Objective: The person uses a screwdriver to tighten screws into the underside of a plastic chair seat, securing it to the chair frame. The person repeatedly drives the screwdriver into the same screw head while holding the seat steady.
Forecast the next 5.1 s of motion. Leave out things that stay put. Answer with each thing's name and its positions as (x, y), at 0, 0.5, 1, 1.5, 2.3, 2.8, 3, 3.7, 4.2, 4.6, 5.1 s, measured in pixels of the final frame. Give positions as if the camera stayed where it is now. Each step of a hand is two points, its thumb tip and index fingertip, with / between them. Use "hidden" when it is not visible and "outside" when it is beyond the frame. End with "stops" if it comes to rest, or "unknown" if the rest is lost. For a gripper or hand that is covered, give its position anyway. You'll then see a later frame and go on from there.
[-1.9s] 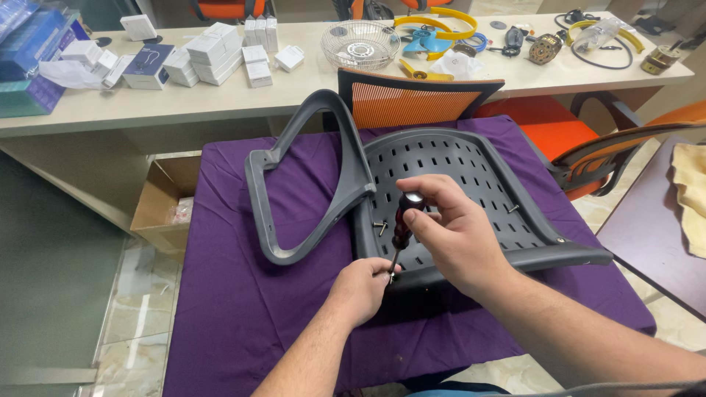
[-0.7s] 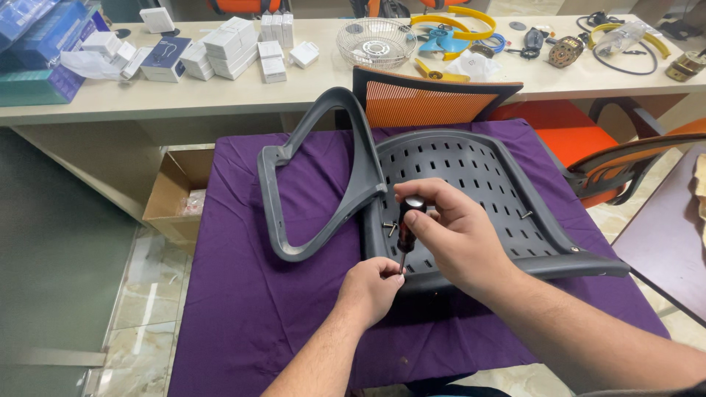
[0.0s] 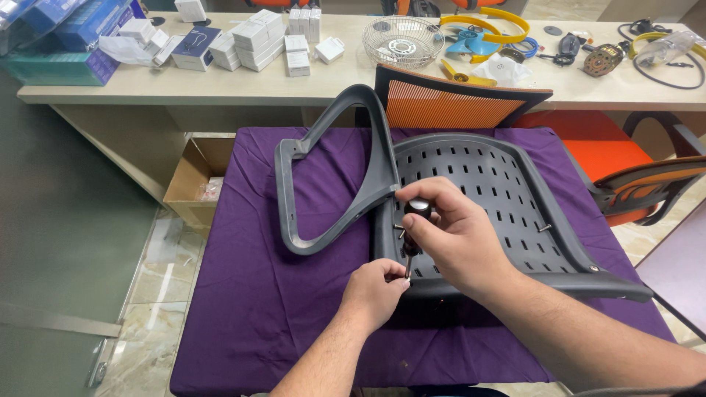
dark red-handled screwdriver: (414, 234) (414, 226) (417, 223) (415, 225) (419, 231) (420, 225) (422, 226) (455, 214) (445, 226) (420, 232) (422, 232)
silver metal screw: (407, 281) (409, 279) (408, 278) (407, 278) (406, 280) (403, 278) (404, 280) (404, 270) (398, 242) stops
left hand: (405, 281)/(406, 276) (406, 282)/(408, 278) (409, 284)/(407, 278) (409, 281)/(412, 273) (407, 281)/(412, 279) (407, 282)/(406, 279) (412, 282)/(406, 281) (404, 274)/(408, 264) (398, 276)/(379, 265) (388, 280)/(378, 267) (387, 281)/(378, 268)
right hand: (405, 217)/(396, 197) (420, 214)/(404, 188) (430, 207)/(410, 182) (427, 206)/(407, 187) (420, 208)/(408, 194) (434, 206)/(418, 182) (418, 221)/(411, 188) (452, 218)/(454, 185) (452, 223)/(453, 198) (421, 231)/(424, 214) (423, 230)/(425, 216)

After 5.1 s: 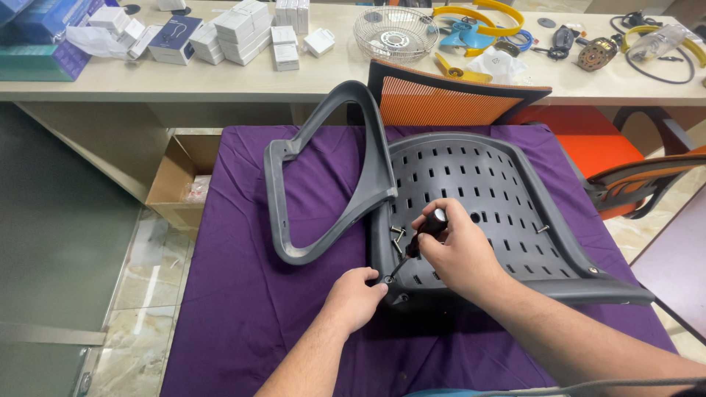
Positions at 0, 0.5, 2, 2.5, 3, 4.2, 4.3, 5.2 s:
dark red-handled screwdriver: (419, 238) (451, 239) (471, 234) (438, 230) (427, 230) stops
silver metal screw: (400, 235) (400, 235) (414, 228) (383, 249) (371, 253) (391, 271) stops
left hand: (383, 287)/(373, 272) (401, 280)/(392, 255) (401, 248)/(395, 248) (379, 254)/(378, 248) (367, 263)/(369, 257) (396, 282)/(393, 281) (395, 280)/(392, 276) (391, 280)/(387, 277)
right hand: (421, 237)/(423, 222) (454, 234)/(459, 216) (474, 235)/(479, 214) (442, 227)/(445, 205) (431, 228)/(433, 205) (432, 226)/(433, 205) (431, 227)/(433, 205) (436, 228)/(439, 207)

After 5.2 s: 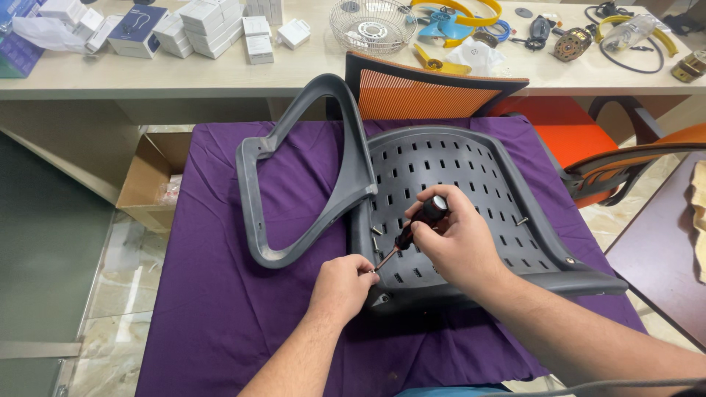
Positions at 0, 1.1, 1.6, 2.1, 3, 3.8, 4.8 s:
dark red-handled screwdriver: (411, 229) (407, 225) (406, 227) (403, 227) (383, 226) (386, 226) (390, 228)
left hand: (374, 278)/(371, 274) (375, 274)/(378, 269) (376, 274)/(379, 270) (376, 274)/(374, 268) (400, 235)/(388, 223) (395, 236)/(382, 228) (402, 242)/(389, 221)
right hand: (417, 224)/(419, 202) (409, 220)/(412, 198) (406, 220)/(411, 198) (405, 222)/(409, 203) (394, 219)/(382, 197) (393, 215)/(395, 199) (396, 216)/(396, 202)

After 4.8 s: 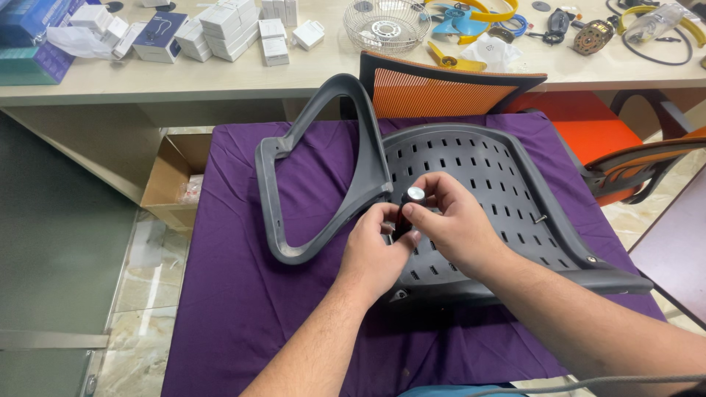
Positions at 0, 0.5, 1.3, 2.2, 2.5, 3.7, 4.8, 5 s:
right hand: (410, 208)/(409, 195) (419, 202)/(405, 179) (409, 207)/(401, 190) (419, 202)/(404, 189) (420, 202)/(404, 185) (408, 213)/(404, 196) stops

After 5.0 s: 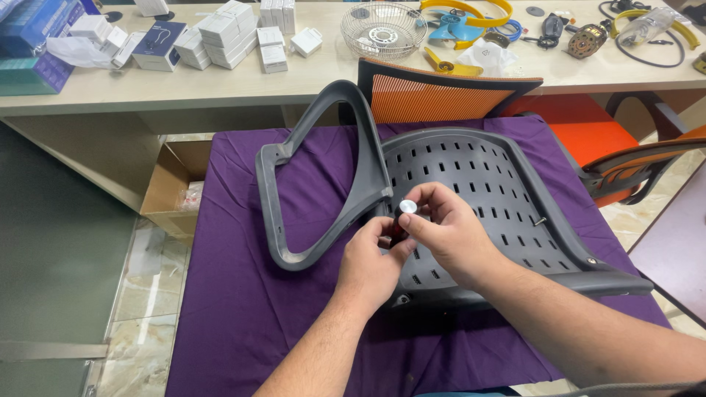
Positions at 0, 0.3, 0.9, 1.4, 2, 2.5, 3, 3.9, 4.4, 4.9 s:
right hand: (401, 216)/(400, 202) (401, 226)/(402, 204) (402, 223)/(398, 203) (411, 220)/(397, 194) (408, 228)/(397, 199) (409, 229)/(398, 207) (412, 224)/(395, 201) (401, 228)/(398, 214) (413, 224)/(396, 209) (404, 227)/(403, 213)

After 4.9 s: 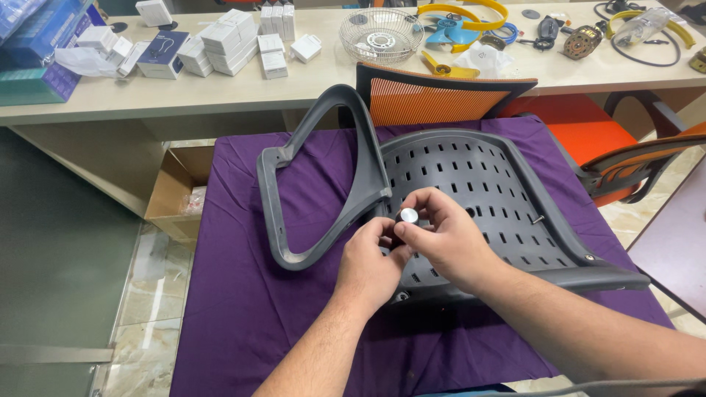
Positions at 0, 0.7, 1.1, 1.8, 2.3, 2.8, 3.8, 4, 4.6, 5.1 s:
left hand: (412, 247)/(400, 234) (408, 244)/(397, 231) (407, 241)/(400, 226) (404, 242)/(398, 230) (409, 244)/(397, 225) (405, 239)/(398, 234) (411, 241)/(401, 227) (409, 240)/(402, 225) (405, 241)/(399, 224) (411, 240)/(404, 217)
right hand: (402, 225)/(400, 212) (402, 226)/(400, 208) (413, 223)/(398, 197) (409, 223)/(394, 198) (404, 217)/(397, 203) (406, 223)/(395, 203) (403, 227)/(393, 203) (407, 223)/(394, 204) (429, 196)/(429, 186) (440, 205)/(438, 192)

